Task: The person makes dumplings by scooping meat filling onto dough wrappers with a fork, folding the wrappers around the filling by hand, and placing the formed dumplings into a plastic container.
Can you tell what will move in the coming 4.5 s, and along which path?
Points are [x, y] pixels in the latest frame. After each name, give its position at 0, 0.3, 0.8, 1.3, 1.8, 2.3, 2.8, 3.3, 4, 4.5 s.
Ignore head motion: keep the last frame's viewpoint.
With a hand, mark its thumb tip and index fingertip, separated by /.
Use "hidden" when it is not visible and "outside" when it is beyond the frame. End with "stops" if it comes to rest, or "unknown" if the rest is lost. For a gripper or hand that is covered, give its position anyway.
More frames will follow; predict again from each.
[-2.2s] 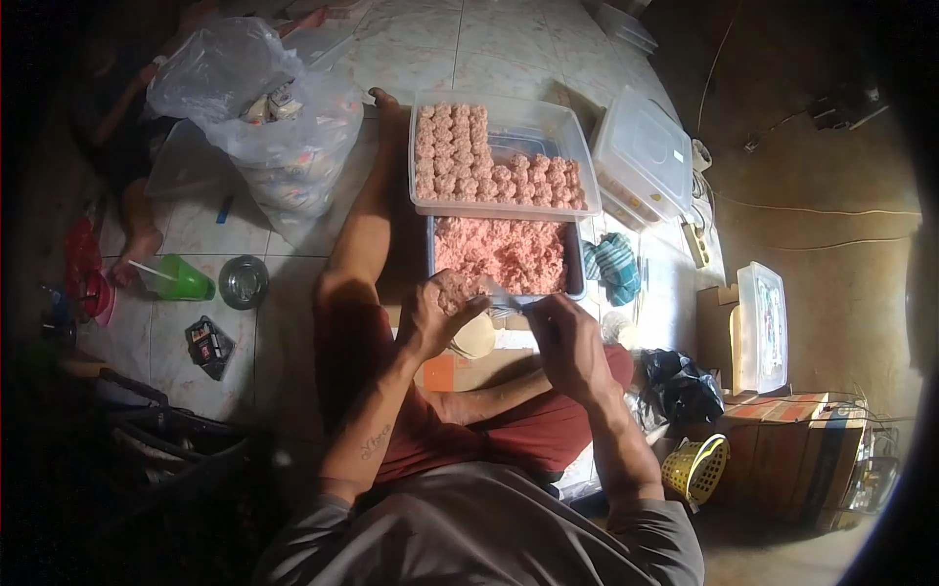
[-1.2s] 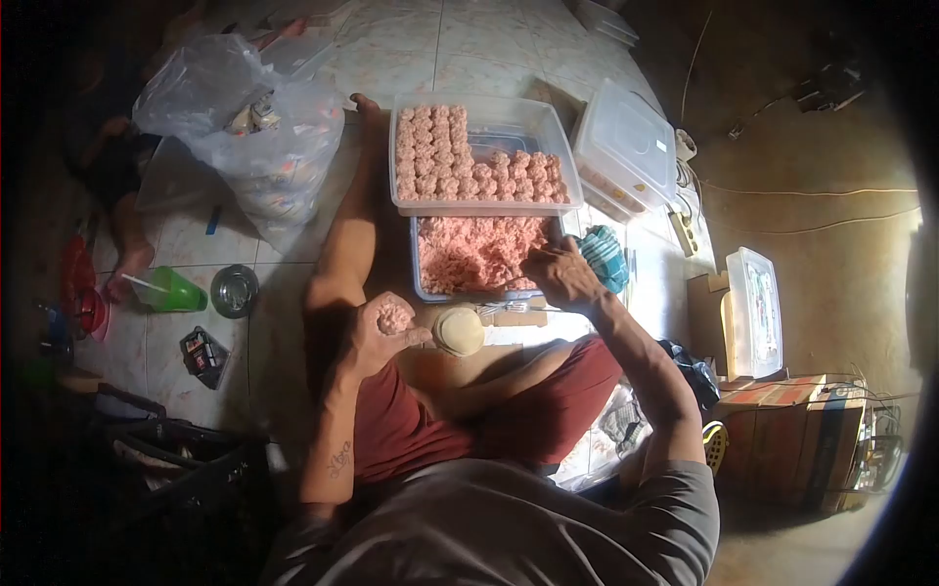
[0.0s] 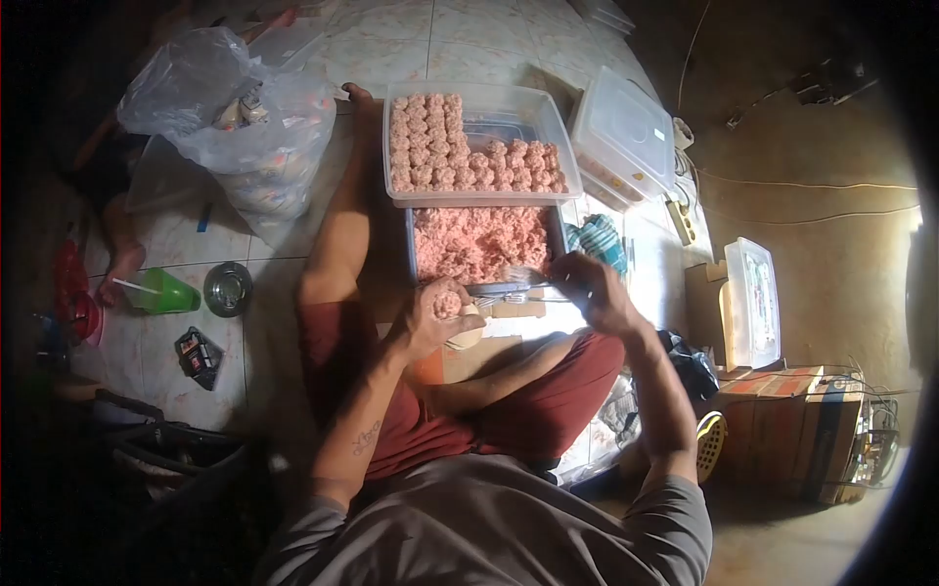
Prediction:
metal fork: [534, 278] [500, 306] [481, 301] [537, 194] [480, 118] [488, 118] [497, 117] [505, 117] [567, 236] [529, 268]
pink meat dumpling: [446, 305] [440, 300] [446, 299] [438, 278] [457, 102] hidden hidden hidden [480, 147] [480, 147]
left hand: [479, 326]/[464, 301] [466, 309]/[453, 293] [475, 317]/[459, 296] [457, 302]/[447, 275] [473, 110]/[465, 101] [494, 134]/[489, 129] [483, 132]/[475, 135] [464, 139]/[469, 140] [487, 322]/[474, 313] [460, 334]/[460, 321]
right hand: [561, 285]/[555, 277] [521, 320]/[519, 315] [510, 318]/[511, 317] [558, 207]/[555, 207] [495, 124]/[490, 125] [503, 123]/[503, 123] [507, 122]/[508, 128] [523, 124]/[525, 127] [584, 239]/[580, 236] [546, 268]/[546, 269]

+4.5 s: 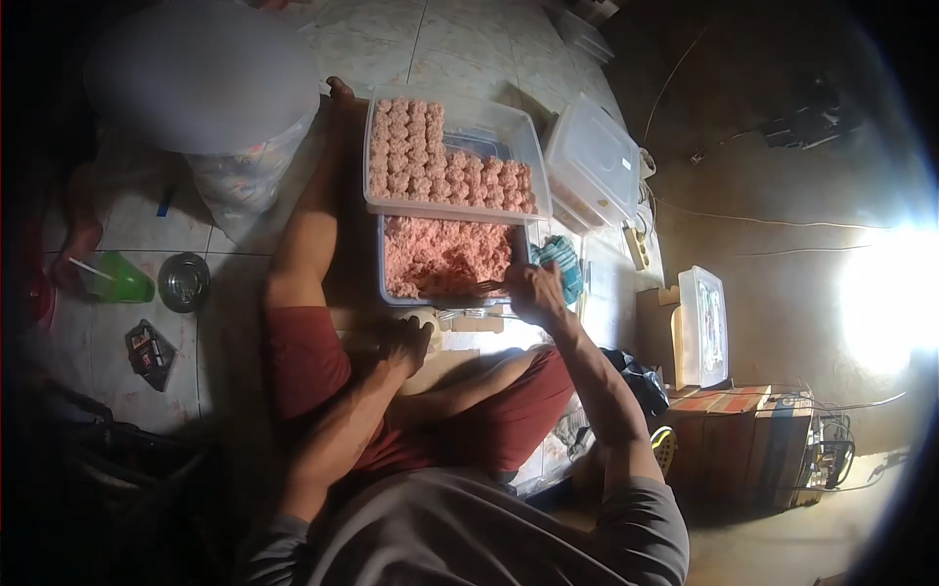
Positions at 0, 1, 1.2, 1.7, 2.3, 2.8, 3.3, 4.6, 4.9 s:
metal fork: [496, 284] [485, 286] [491, 267] [444, 312] [488, 286] [479, 296] [444, 304] [439, 323] [437, 308]
round dough wrapper / meat dumpling: hidden [428, 334] [429, 317] [407, 291] [413, 344] [417, 295] [414, 311] [393, 303] [420, 323]
left hand: [420, 346]/[421, 332] [441, 325]/[436, 316] [433, 303]/[444, 303] [367, 249]/[426, 248] [390, 302]/[435, 319] [385, 255]/[440, 265] [370, 262]/[434, 277] [348, 265]/[413, 267] [374, 270]/[437, 291]
right hand: [512, 285]/[512, 287] [497, 281]/[494, 286] [509, 274]/[504, 270] [465, 325]/[454, 316] [511, 285]/[507, 286] [501, 309]/[484, 292] [469, 326]/[453, 310] [464, 343]/[448, 323] [472, 335]/[455, 315]

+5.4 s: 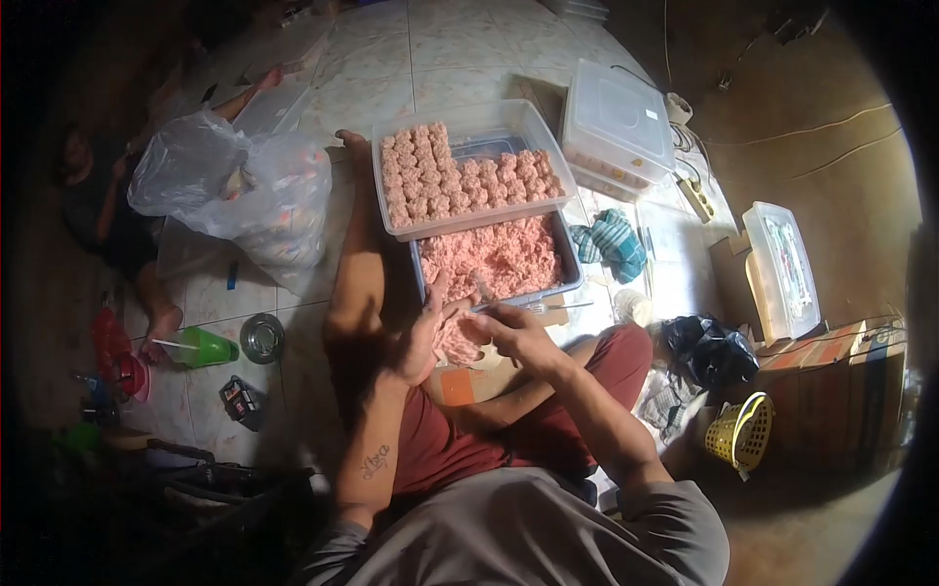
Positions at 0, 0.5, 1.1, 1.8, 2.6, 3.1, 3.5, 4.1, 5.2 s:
metal fork: [486, 296] [487, 326] [477, 342] [472, 347] [484, 338] [477, 349] [475, 335] [526, 271] [510, 276]
round dough wrapper / meat dumpling: [459, 337] [434, 315] [421, 309] [416, 315] [428, 312] [452, 329] [440, 325] [437, 332] [433, 333]
left hand: [418, 287]/[446, 277] [459, 326]/[455, 305] [461, 322]/[442, 301] [456, 328]/[436, 309] [468, 329]/[437, 305] [491, 348]/[465, 325] [457, 338]/[446, 320] [478, 359]/[463, 323] [466, 355]/[447, 336]
right hand: [478, 321]/[473, 322] [492, 338]/[481, 339] [487, 358]/[472, 358] [479, 363]/[464, 364] [501, 351]/[486, 340] [472, 356]/[464, 353] [514, 350]/[495, 334] [547, 268]/[547, 270] [533, 278]/[523, 279]

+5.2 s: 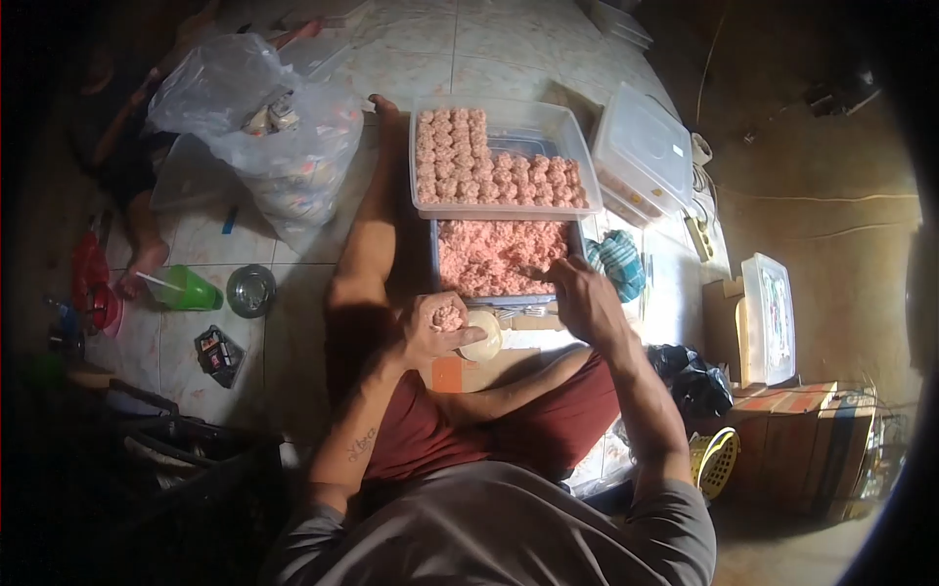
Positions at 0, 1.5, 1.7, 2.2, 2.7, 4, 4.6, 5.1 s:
metal fork: [538, 274] [495, 305] [535, 262] [501, 317] [504, 305] [632, 264] [504, 252] hidden
round dough wrapper / meat dumpling: [448, 316] [459, 308] [464, 325] [459, 317] [451, 309] [572, 151] stops
left hand: [478, 344]/[462, 322] [490, 321]/[466, 296] [497, 357]/[481, 320] [480, 324]/[468, 304] [476, 338]/[470, 310] [588, 147]/[567, 147] [529, 295]/[526, 150] [354, 251]/[457, 220]
right hand: [561, 280]/[549, 279] [515, 322]/[508, 316] [546, 265]/[540, 265] [526, 332]/[518, 321] [536, 316]/[534, 313] [633, 264]/[632, 264] [522, 269]/[526, 261] [549, 227]/[542, 214]

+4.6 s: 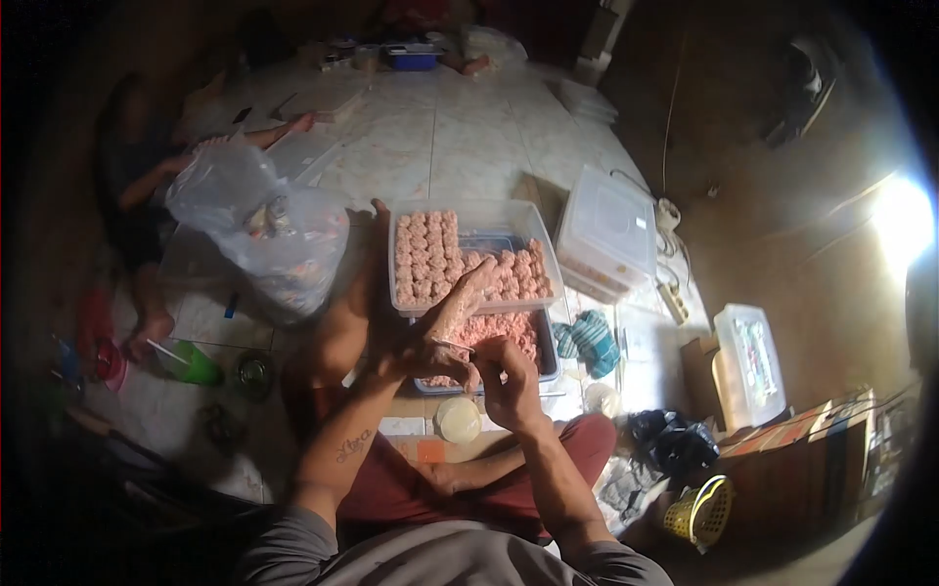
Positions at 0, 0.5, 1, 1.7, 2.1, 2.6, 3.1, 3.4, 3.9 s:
metal fork: [461, 347] hidden hidden [565, 367] [541, 363] [525, 359] [522, 359] [471, 387] [491, 384]
round dough wrapper / meat dumpling: hidden hidden hidden hidden [465, 414] [467, 424] [474, 358] [450, 370] [439, 411]
left hand: [472, 382]/[475, 259] [340, 347]/[424, 321] [400, 352]/[468, 353] [456, 380]/[493, 399] [463, 421]/[462, 407] [465, 422]/[463, 413] [427, 334]/[478, 337] [414, 341]/[471, 341] [423, 380]/[456, 393]
right hand: [476, 360]/[479, 354] [507, 320]/[500, 309] [590, 414]/[587, 412] [580, 379]/[578, 373] [549, 353]/[547, 357] [539, 353]/[540, 357] [530, 371]/[531, 365] [484, 402]/[477, 393] [516, 392]/[499, 383]

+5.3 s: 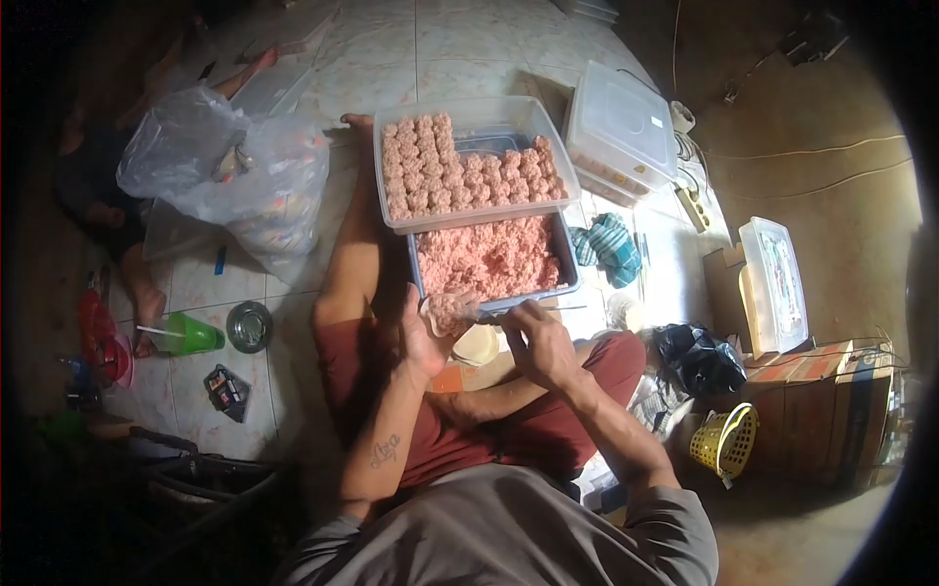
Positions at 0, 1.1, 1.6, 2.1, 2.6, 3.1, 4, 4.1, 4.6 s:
metal fork: [490, 318] [505, 317] [495, 317] [473, 334] [480, 332] [491, 333] [489, 289] [500, 282] [470, 296]
round dough wrapper / meat dumpling: [448, 314] [442, 308] [422, 300] [435, 320] [436, 313] [427, 309] [417, 347] [425, 339] [427, 332]
left hand: [411, 281]/[464, 283] [470, 325]/[451, 293] [466, 318]/[438, 291] [464, 330]/[446, 316] [481, 327]/[459, 303] [474, 330]/[446, 296] [451, 358]/[426, 348] [455, 350]/[432, 341] [463, 344]/[445, 331]
right hand: [509, 330]/[506, 315] [511, 330]/[501, 326] [505, 339]/[495, 329] [491, 344]/[479, 336] [495, 352]/[486, 339] [502, 356]/[493, 341] [508, 278]/[502, 278] [522, 274]/[518, 274] [499, 301]/[493, 295]

